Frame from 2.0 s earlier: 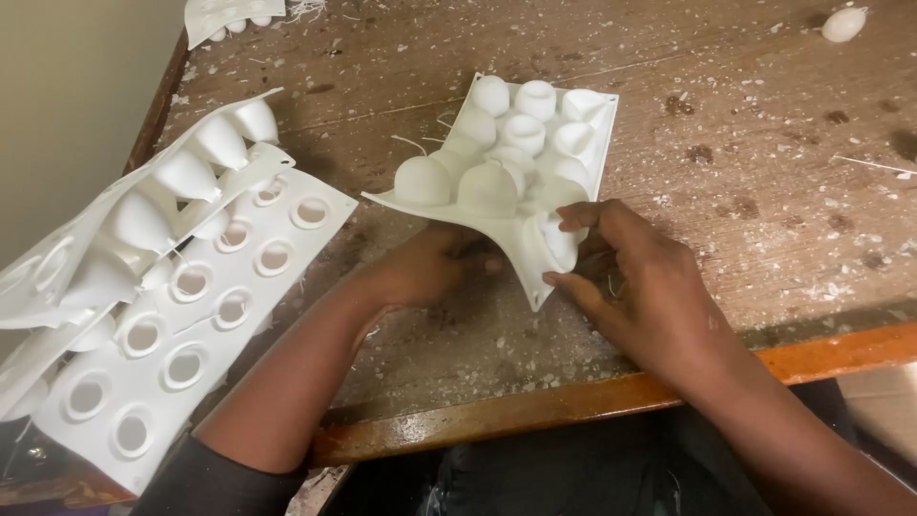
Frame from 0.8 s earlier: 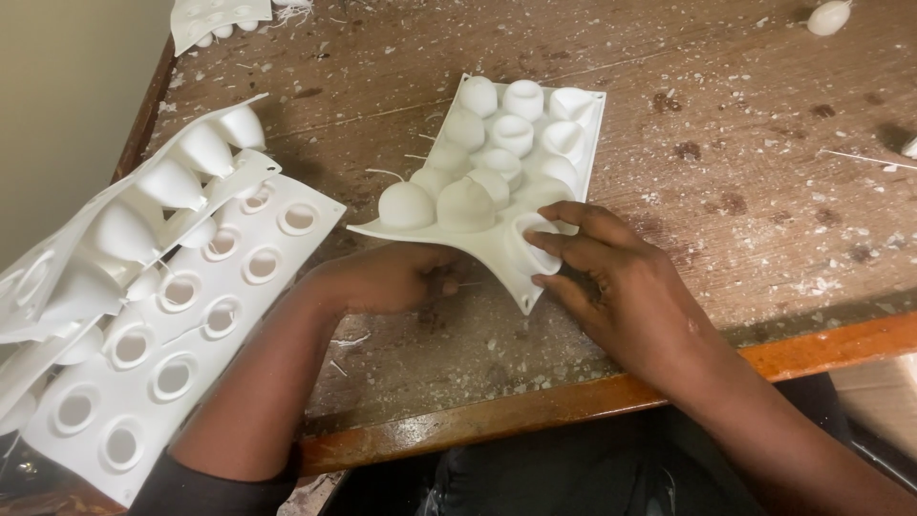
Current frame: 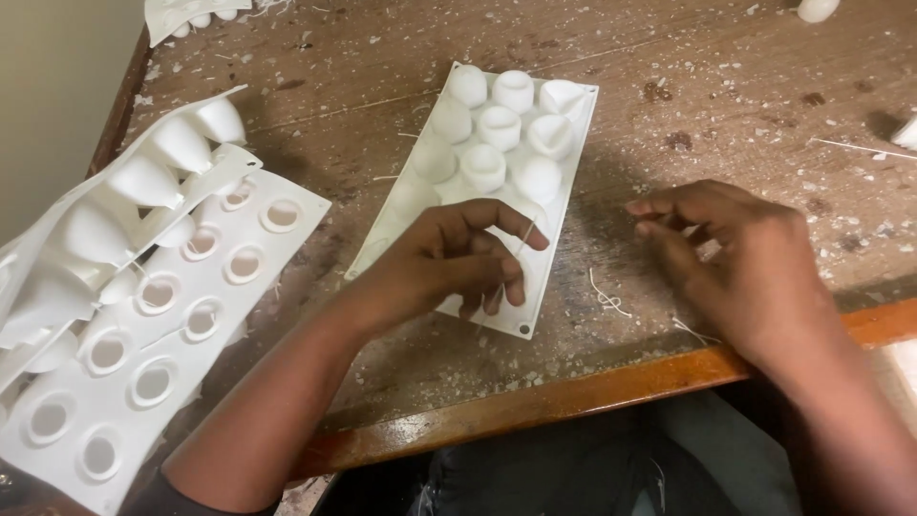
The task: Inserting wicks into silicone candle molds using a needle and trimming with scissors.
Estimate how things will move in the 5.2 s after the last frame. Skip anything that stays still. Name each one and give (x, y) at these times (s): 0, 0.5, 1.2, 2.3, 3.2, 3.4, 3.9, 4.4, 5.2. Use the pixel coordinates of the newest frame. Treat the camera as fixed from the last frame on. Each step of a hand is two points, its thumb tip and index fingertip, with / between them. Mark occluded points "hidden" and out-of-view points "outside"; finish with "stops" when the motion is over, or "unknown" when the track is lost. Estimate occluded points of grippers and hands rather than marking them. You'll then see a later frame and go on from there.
long metal needle: (521, 244) (559, 253) (555, 278) (569, 268) (571, 275) (571, 273) (570, 266) (574, 258) (578, 259)
short white wick string: (606, 298) (606, 298) (587, 286) (608, 275) (617, 274) (618, 272) (601, 274) (630, 288) (640, 288)
left hand: (513, 270)/(536, 249) (566, 257)/(560, 251) (572, 290)/(560, 294) (586, 285)/(579, 274) (596, 305)/(585, 274) (589, 296)/(584, 287) (588, 270)/(578, 265) (600, 267)/(583, 274) (602, 265)/(579, 277)
right hand: (664, 223)/(648, 211) (599, 311)/(609, 300) (610, 301)/(612, 298) (628, 285)/(624, 274) (648, 272)/(637, 237) (644, 277)/(634, 236) (597, 302)/(588, 262) (639, 276)/(624, 272) (620, 277)/(619, 272)

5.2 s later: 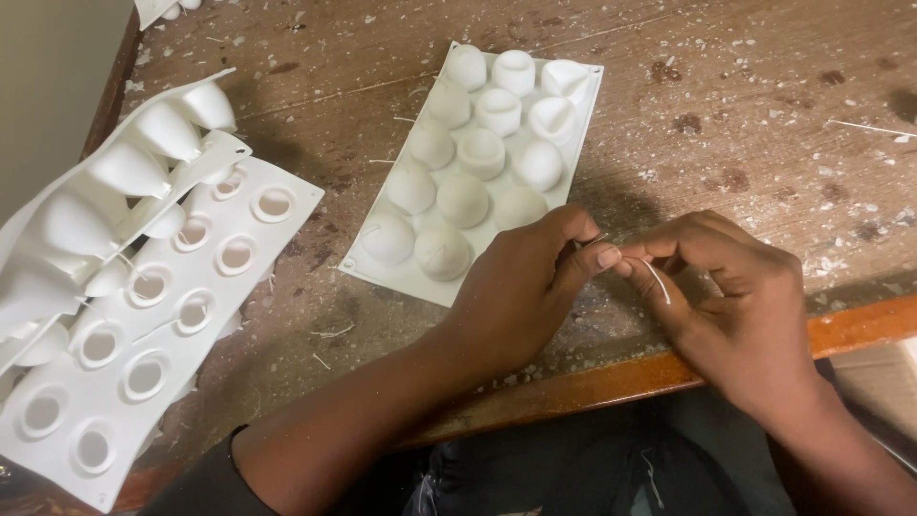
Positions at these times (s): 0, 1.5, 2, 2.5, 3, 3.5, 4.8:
long metal needle: (585, 245) (604, 251) (607, 250) (606, 254) (607, 255) (609, 260) (593, 274)
short white wick string: (653, 277) (619, 237) (620, 237) (620, 240) (622, 244) (621, 251) (631, 236)
left hand: (610, 252)/(586, 264) (603, 243)/(623, 275) (605, 252)/(620, 279) (608, 254)/(625, 278) (612, 255)/(626, 282) (618, 260)/(633, 297) (604, 255)/(612, 200)
right hand: (628, 264)/(628, 258) (643, 239)/(625, 240) (642, 238)/(621, 234) (640, 235)/(620, 239) (639, 243)/(619, 243) (636, 245)/(618, 246) (637, 244)/(628, 233)

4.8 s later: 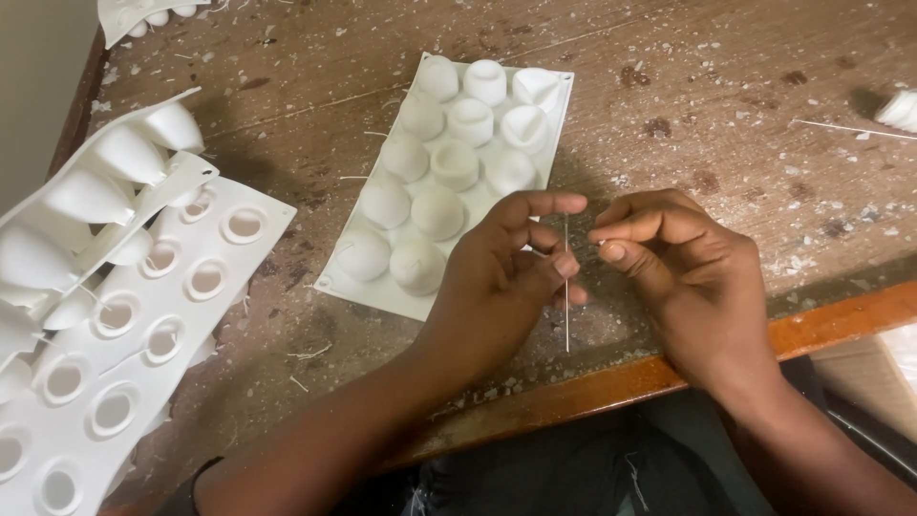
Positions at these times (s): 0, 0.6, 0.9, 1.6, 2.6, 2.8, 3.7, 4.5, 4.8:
long metal needle: (566, 282) (570, 276) (562, 268) (565, 290) (571, 294) (571, 294) (576, 297) (591, 265) (588, 265)
short white wick string: (602, 244) hidden hidden (601, 275) (607, 276) (608, 276) (595, 255) stops
left hand: (576, 263)/(582, 209) (570, 255)/(580, 252) (573, 250)/(576, 254) (578, 271)/(579, 262) (585, 274)/(585, 274) (587, 274)/(586, 271) (595, 282)/(597, 284) (582, 269)/(581, 248) (580, 291)/(574, 252)
right hand: (608, 251)/(599, 241) (596, 244)/(599, 242) (599, 245)/(599, 244) (608, 240)/(590, 246) (609, 241)/(589, 247) (610, 242)/(590, 247) (609, 248)/(593, 256) (593, 263)/(590, 260) (589, 268)/(584, 260)

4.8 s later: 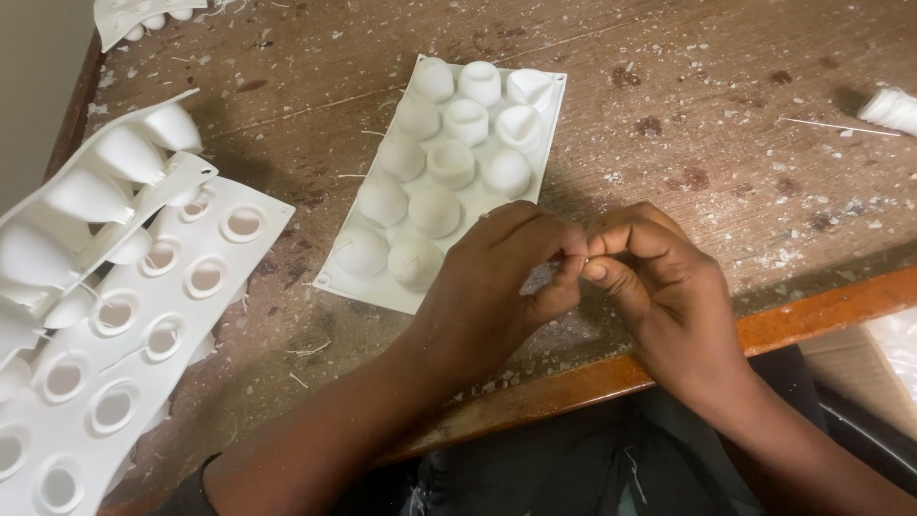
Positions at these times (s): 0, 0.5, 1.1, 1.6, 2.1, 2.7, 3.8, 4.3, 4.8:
white silicone mold with fifteen cavities: (446, 183) (446, 183) (446, 183) (446, 183) (446, 183) (446, 183) (436, 195) (429, 187) (427, 183)
long metal needle: (585, 267) (581, 261) (582, 260) (580, 250) (581, 287) (542, 219) (491, 157) (491, 167) (487, 176)
short white wick string: (586, 259) (584, 255) (583, 253) (574, 242) (580, 254) (548, 228) (515, 119) (516, 143) (516, 149)
left hand: (577, 293)/(571, 254) (577, 263)/(565, 246) (583, 270)/(569, 256) (591, 266)/(579, 237) (571, 248)/(566, 261) (537, 208)/(535, 222) (504, 246)/(493, 206) (495, 242)/(481, 211) (490, 240)/(478, 206)
right hand: (586, 270)/(581, 262) (587, 272)/(581, 263) (584, 272)/(575, 261) (584, 272)/(578, 268) (596, 252)/(596, 247) (579, 257)/(574, 255) (498, 152)/(499, 145) (499, 172)/(497, 163) (499, 174)/(495, 168)

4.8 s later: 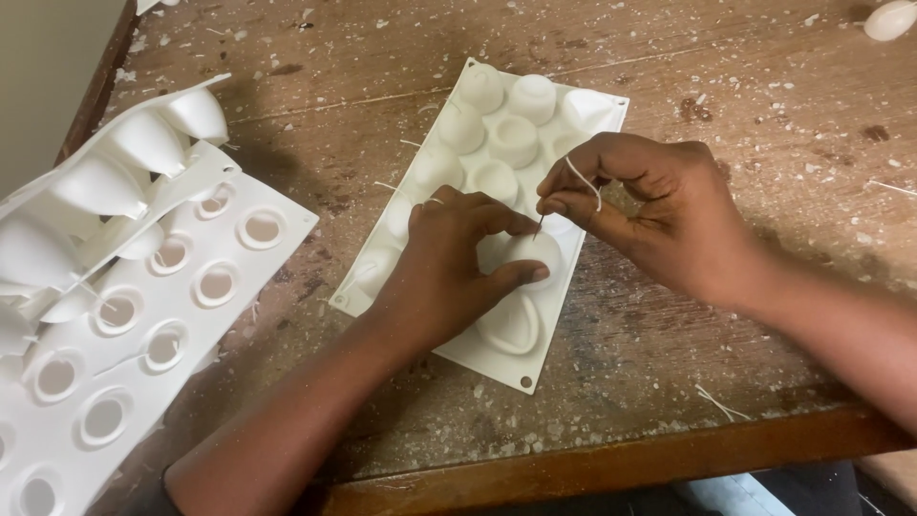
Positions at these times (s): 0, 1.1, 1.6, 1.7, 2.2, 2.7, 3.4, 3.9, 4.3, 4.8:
white silicone mold with fifteen cavities: (484, 212) (488, 213) (486, 214) (485, 214) (490, 220) (496, 222) (510, 224) (510, 218) (502, 214) (501, 213)
long metal needle: (547, 205) (542, 222) (540, 215) (539, 211) (526, 207) (526, 224) (513, 209) (490, 189) (486, 181) (521, 231)
short white wick string: (586, 179) (564, 197) (563, 190) (567, 184) (551, 185) (553, 202) (527, 204) (511, 179) (510, 178) hidden
left hand: (540, 275)/(530, 234) (537, 294)/(526, 286) (521, 279)/(511, 282) (513, 279)/(515, 270) (509, 279)/(516, 266) (505, 286)/(517, 277) (524, 265)/(531, 248) (503, 232)/(508, 222) (499, 231)/(506, 215) (504, 238)/(508, 223)
right hand: (562, 205)/(557, 197) (547, 228)/(549, 222) (543, 223)/(544, 210) (544, 220)/(543, 205) (531, 226)/(527, 219) (543, 210)/(538, 205) (528, 225)/(529, 213) (566, 265)/(561, 271) (549, 255)/(536, 245) (549, 261)/(530, 243)

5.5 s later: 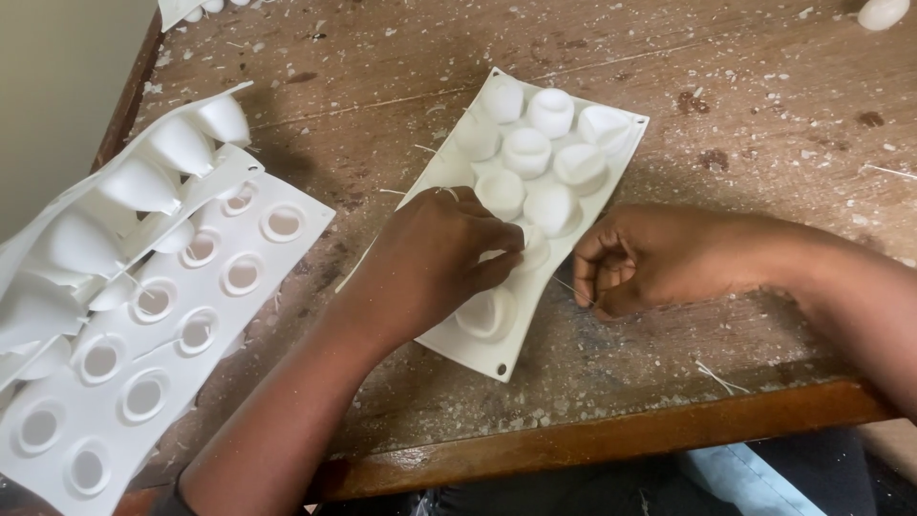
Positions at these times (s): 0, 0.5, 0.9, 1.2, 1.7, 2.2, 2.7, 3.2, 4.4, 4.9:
long metal needle: (570, 288) (584, 296) (586, 297) (585, 298) (595, 309) (539, 219) (527, 232) (531, 234) (572, 263) hidden
short white wick string: (721, 378) (721, 378) (721, 378) (721, 378) (721, 378) (721, 378) (721, 378) (721, 378) (721, 378) (703, 297)
left hand: (518, 261)/(514, 255) (520, 275)/(518, 274) (518, 278)/(501, 286) (523, 284)/(505, 288) (521, 291)/(486, 300) (509, 236)/(507, 217) (519, 222)/(526, 220) (512, 211)/(526, 201) (564, 276)/(572, 260) (557, 288)/(564, 268)
right hand: (599, 318)/(596, 313) (622, 320)/(612, 318) (630, 319)/(613, 319) (629, 320)/(614, 319) (662, 327)/(651, 334) (576, 265)/(558, 253) (552, 289)/(550, 282) (554, 288)/(549, 281) (715, 322)/(711, 323) (709, 287)/(714, 295)

